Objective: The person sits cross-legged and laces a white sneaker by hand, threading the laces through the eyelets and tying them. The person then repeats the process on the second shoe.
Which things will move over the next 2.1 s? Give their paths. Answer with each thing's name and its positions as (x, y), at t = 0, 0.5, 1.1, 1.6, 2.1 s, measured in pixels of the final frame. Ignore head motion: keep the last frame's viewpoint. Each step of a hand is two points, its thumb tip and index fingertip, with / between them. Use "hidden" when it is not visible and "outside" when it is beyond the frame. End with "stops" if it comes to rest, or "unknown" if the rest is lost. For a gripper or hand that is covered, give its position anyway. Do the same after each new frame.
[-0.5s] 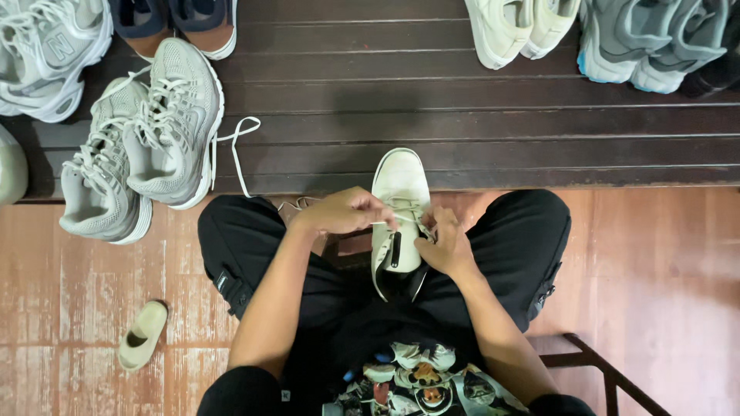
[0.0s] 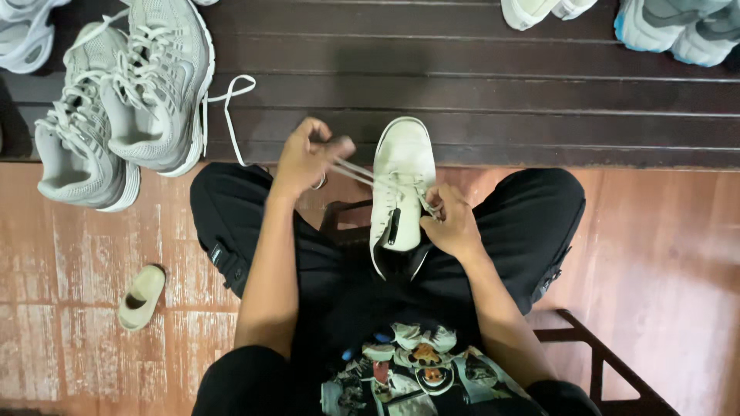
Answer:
white low-top sneaker: (402, 196) (390, 202) (380, 199) (378, 200) (383, 195)
white shoelace: (370, 179) (348, 186) (384, 188) (391, 193) (398, 186)
left hand: (348, 147)/(332, 158) (293, 134)/(286, 158) (381, 188)/(377, 170) (387, 190)/(381, 186) (390, 170)/(389, 173)
right hand: (430, 222)/(431, 203) (422, 219)/(418, 199) (393, 213)/(404, 197) (397, 209)/(401, 192) (406, 194)/(410, 191)

